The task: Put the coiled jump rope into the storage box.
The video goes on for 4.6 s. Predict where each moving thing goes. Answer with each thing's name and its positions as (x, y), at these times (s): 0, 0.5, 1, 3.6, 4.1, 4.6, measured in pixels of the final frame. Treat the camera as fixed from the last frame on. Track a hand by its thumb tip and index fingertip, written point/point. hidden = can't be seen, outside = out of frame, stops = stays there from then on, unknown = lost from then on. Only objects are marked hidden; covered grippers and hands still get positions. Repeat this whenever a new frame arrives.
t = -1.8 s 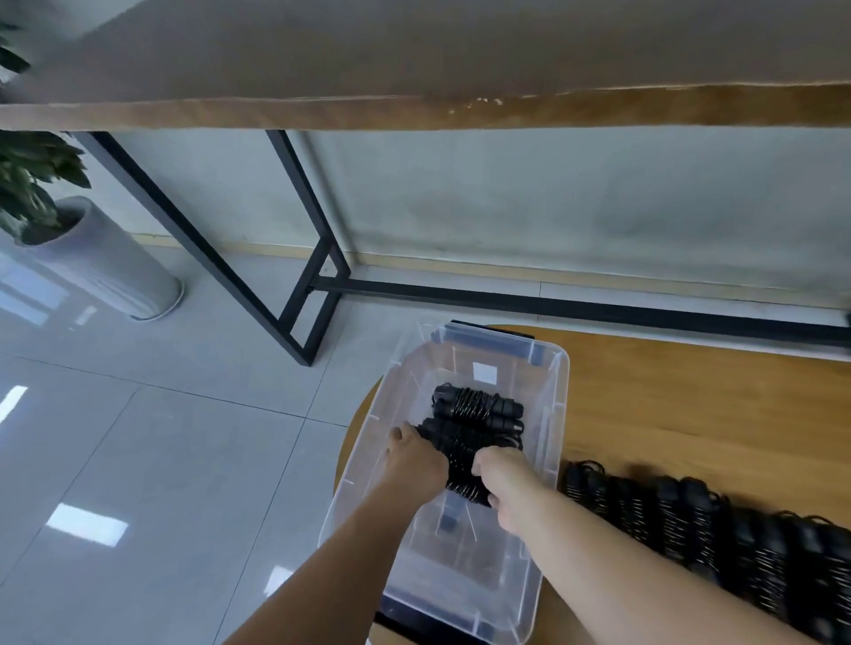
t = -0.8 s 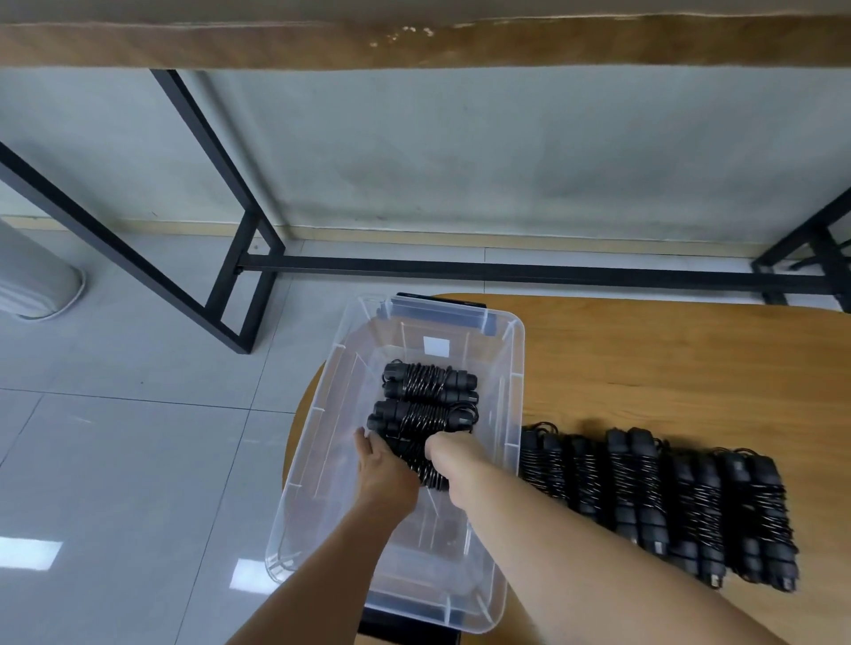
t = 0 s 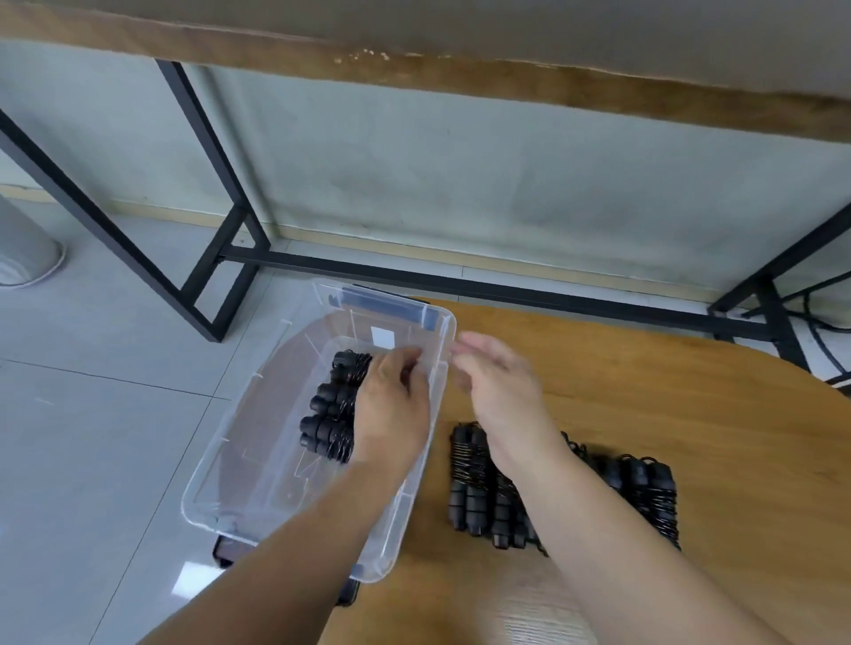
coiled black jump rope: (468, 476) (468, 476) (469, 477) hidden hidden (334, 488)
left hand: (413, 359)/(418, 347) (481, 470)/(490, 464) (449, 510)/(467, 502) unknown
right hand: (457, 357)/(453, 331) (503, 414)/(489, 407) (463, 435)/(451, 418) unknown

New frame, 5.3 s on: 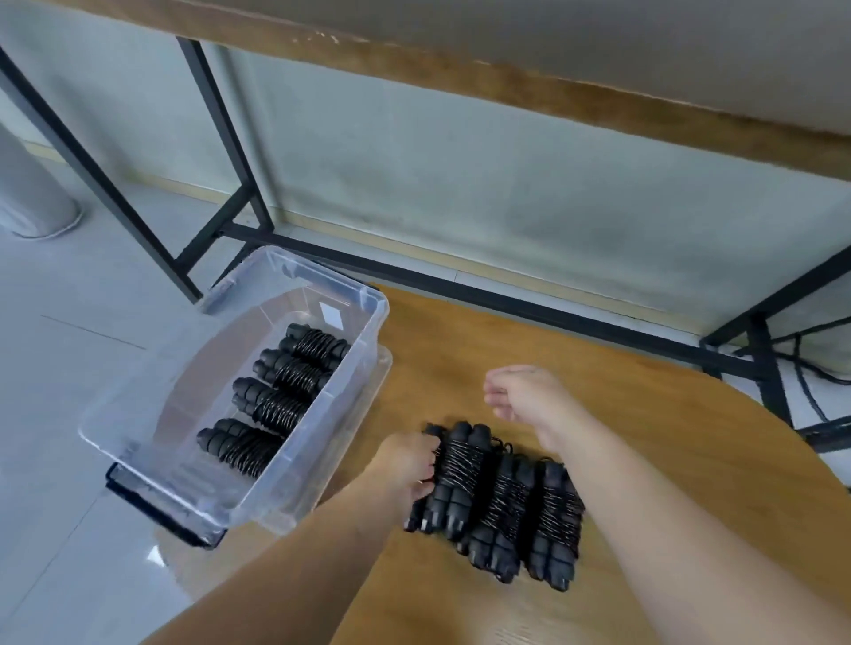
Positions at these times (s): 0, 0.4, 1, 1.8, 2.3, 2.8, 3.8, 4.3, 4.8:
coiled black jump rope: (457, 477) (457, 477) (461, 471) (317, 326) (286, 316) (310, 326) stops
left hand: (432, 452)/(442, 453) (445, 481)/(441, 496) (448, 474)/(446, 486) (259, 298)/(270, 312) (249, 296)/(260, 299) (285, 310)/(289, 295) (298, 275)/(299, 299) (417, 318)/(414, 353) (394, 477)/(394, 492)
right hand: (492, 386)/(482, 384) (482, 416)/(473, 397) (479, 426)/(485, 438) (366, 339)/(349, 332) (298, 332)/(324, 331) (320, 331)/(325, 332) (320, 294)/(312, 300) (433, 313)/(419, 329) (440, 408)/(437, 424)

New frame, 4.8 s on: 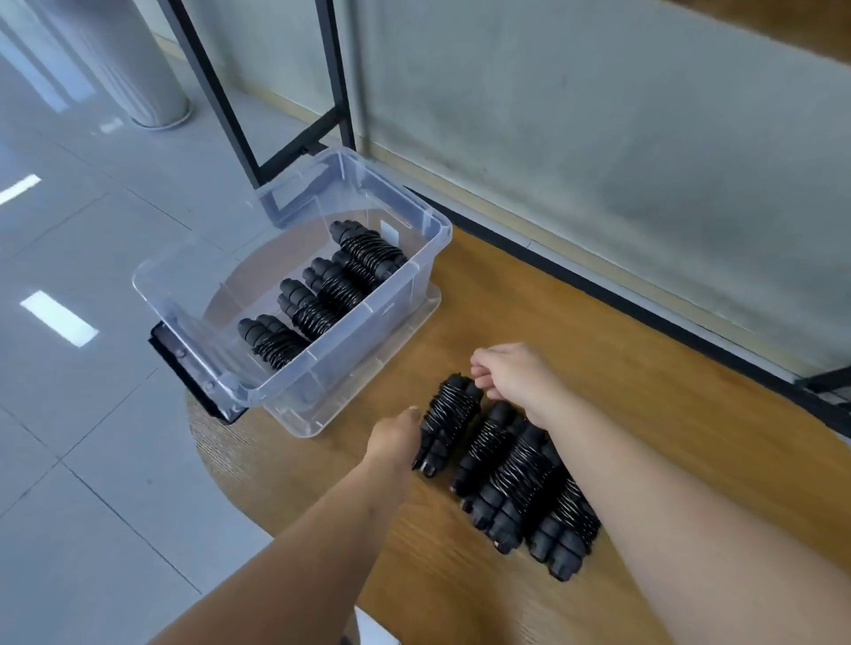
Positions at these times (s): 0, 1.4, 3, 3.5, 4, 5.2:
coiled black jump rope: (447, 423) (489, 302) (352, 279) (355, 288) (353, 276) (334, 273)
left hand: (413, 412)/(410, 428) (439, 280)/(419, 297) (312, 256)/(322, 241) (311, 266)/(325, 234) (310, 260)/(326, 232) (451, 423)/(440, 436)
right hand: (479, 355)/(471, 372) (543, 261)/(533, 257) unknown

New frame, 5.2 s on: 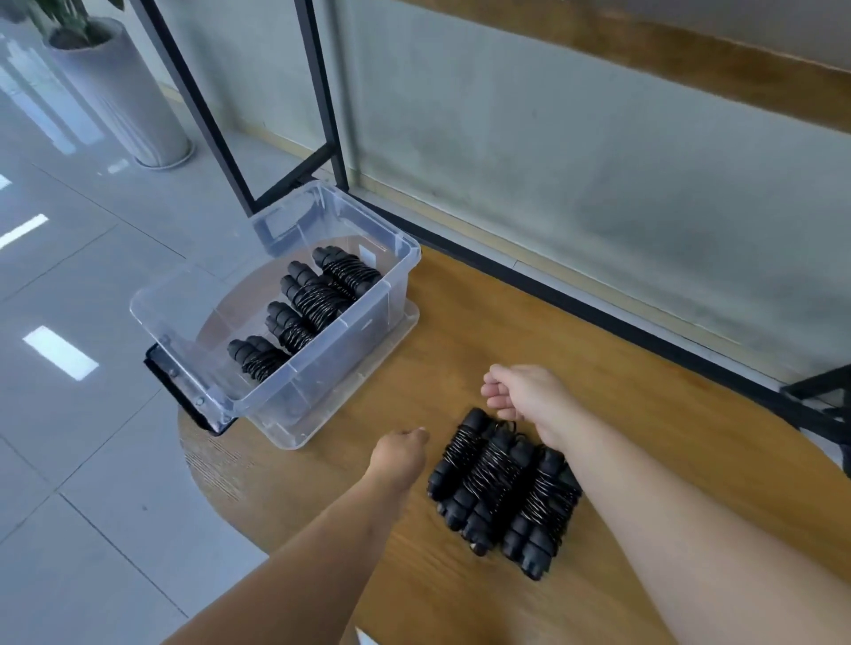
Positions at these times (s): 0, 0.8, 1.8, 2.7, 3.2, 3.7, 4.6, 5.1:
coiled black jump rope: (491, 481) (483, 486) (445, 360) (275, 307) (284, 327) (294, 329) (283, 323) (280, 322)
left hand: (423, 427)/(416, 443) (450, 484)/(469, 512) (383, 327)/(381, 354) (229, 271)/(226, 280) (245, 295)/(242, 311) (268, 299)/(275, 306) (243, 298)/(257, 300) (241, 303)/(255, 300)
right hand: (494, 370)/(482, 384) (504, 407)/(510, 438) (480, 307)/(469, 319) (286, 303)/(313, 308) (275, 326)/(301, 337) (283, 308)/(306, 320) (271, 309)/(289, 320) (267, 299)/(298, 313)

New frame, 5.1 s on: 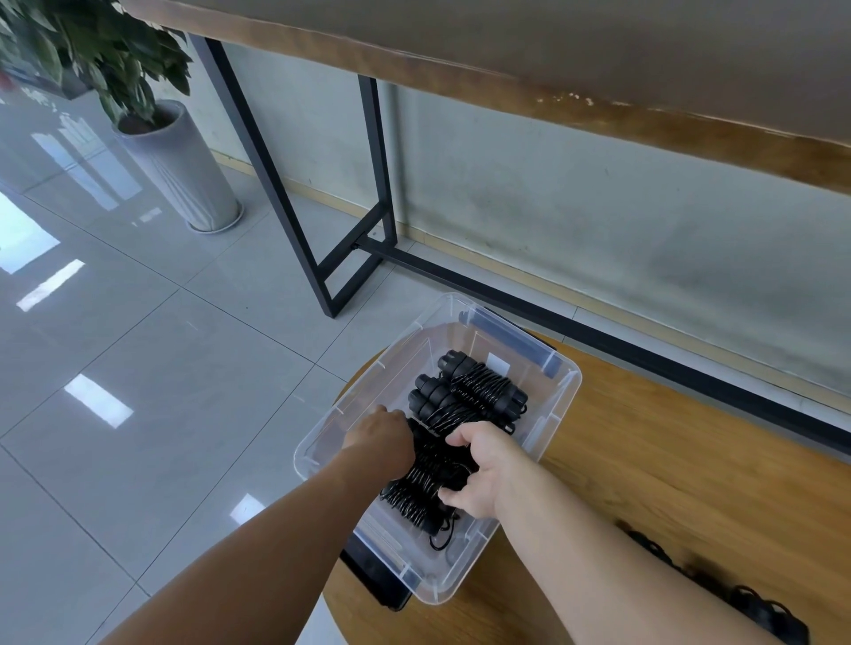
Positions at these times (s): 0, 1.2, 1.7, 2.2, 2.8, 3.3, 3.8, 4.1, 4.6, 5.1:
coiled black jump rope: outside outside outside outside outside (486, 586) (413, 453) (412, 459) (405, 471) (389, 489)
left hand: (392, 440)/(396, 427) (741, 619)/(728, 616) outside outside outside (402, 564)/(428, 611) (358, 403)/(355, 431) (390, 406)/(363, 436) (390, 423)/(378, 433) (374, 452)/(374, 452)
right hand: (441, 451)/(455, 450) (831, 563)/(813, 570) (787, 611)/(755, 581) (814, 614)/(778, 595) (805, 632)/(756, 562) (552, 570)/(556, 511) (449, 437)/(472, 406) (436, 448)/(467, 422) (417, 493)/(451, 499) (391, 512)/(399, 507)

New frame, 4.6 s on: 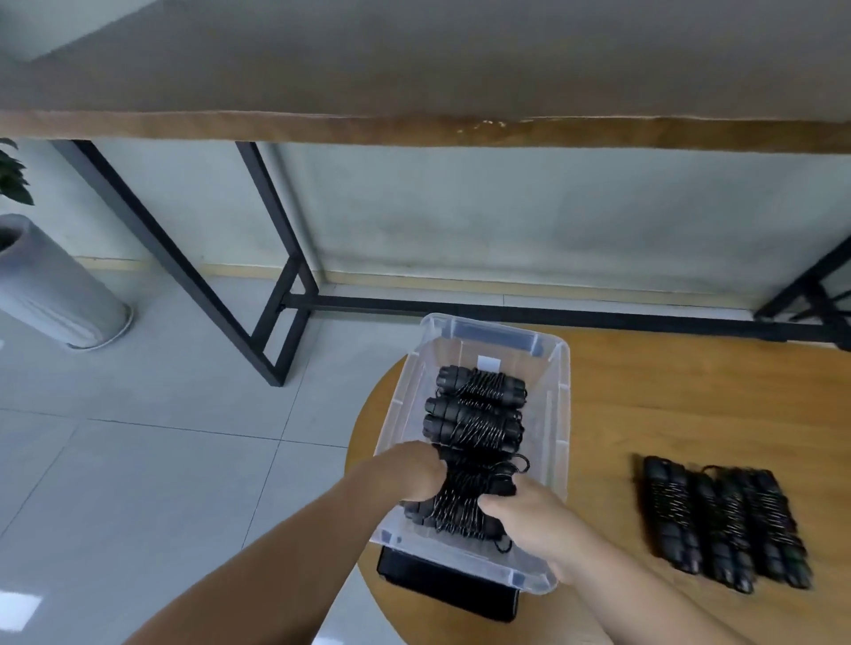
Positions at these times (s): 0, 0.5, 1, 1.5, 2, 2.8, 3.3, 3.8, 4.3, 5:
coiled black jump rope: (463, 489) (455, 512) (457, 516) (462, 522) stops
coiled black jump rope: (670, 512) (670, 512) (670, 512) (670, 512) (670, 512) (670, 512) (670, 512) (675, 513) (687, 477) (692, 428)
left hand: (433, 451)/(420, 467) (426, 485)/(420, 487) (428, 487)/(424, 500) (427, 482)/(426, 496) (501, 424)/(499, 451) (716, 466)/(718, 468) (680, 513)/(690, 531) (666, 522)/(667, 532) (674, 503)/(682, 521) (683, 430)/(664, 434)
right hand: (494, 499)/(516, 493) (475, 530)/(486, 519) (472, 515)/(480, 512) (486, 509)/(495, 498) (509, 445)/(500, 459) (795, 420)/(782, 430) (678, 440)/(661, 436) (658, 461)/(642, 452) (701, 427)/(675, 419) (741, 389)/(706, 371)

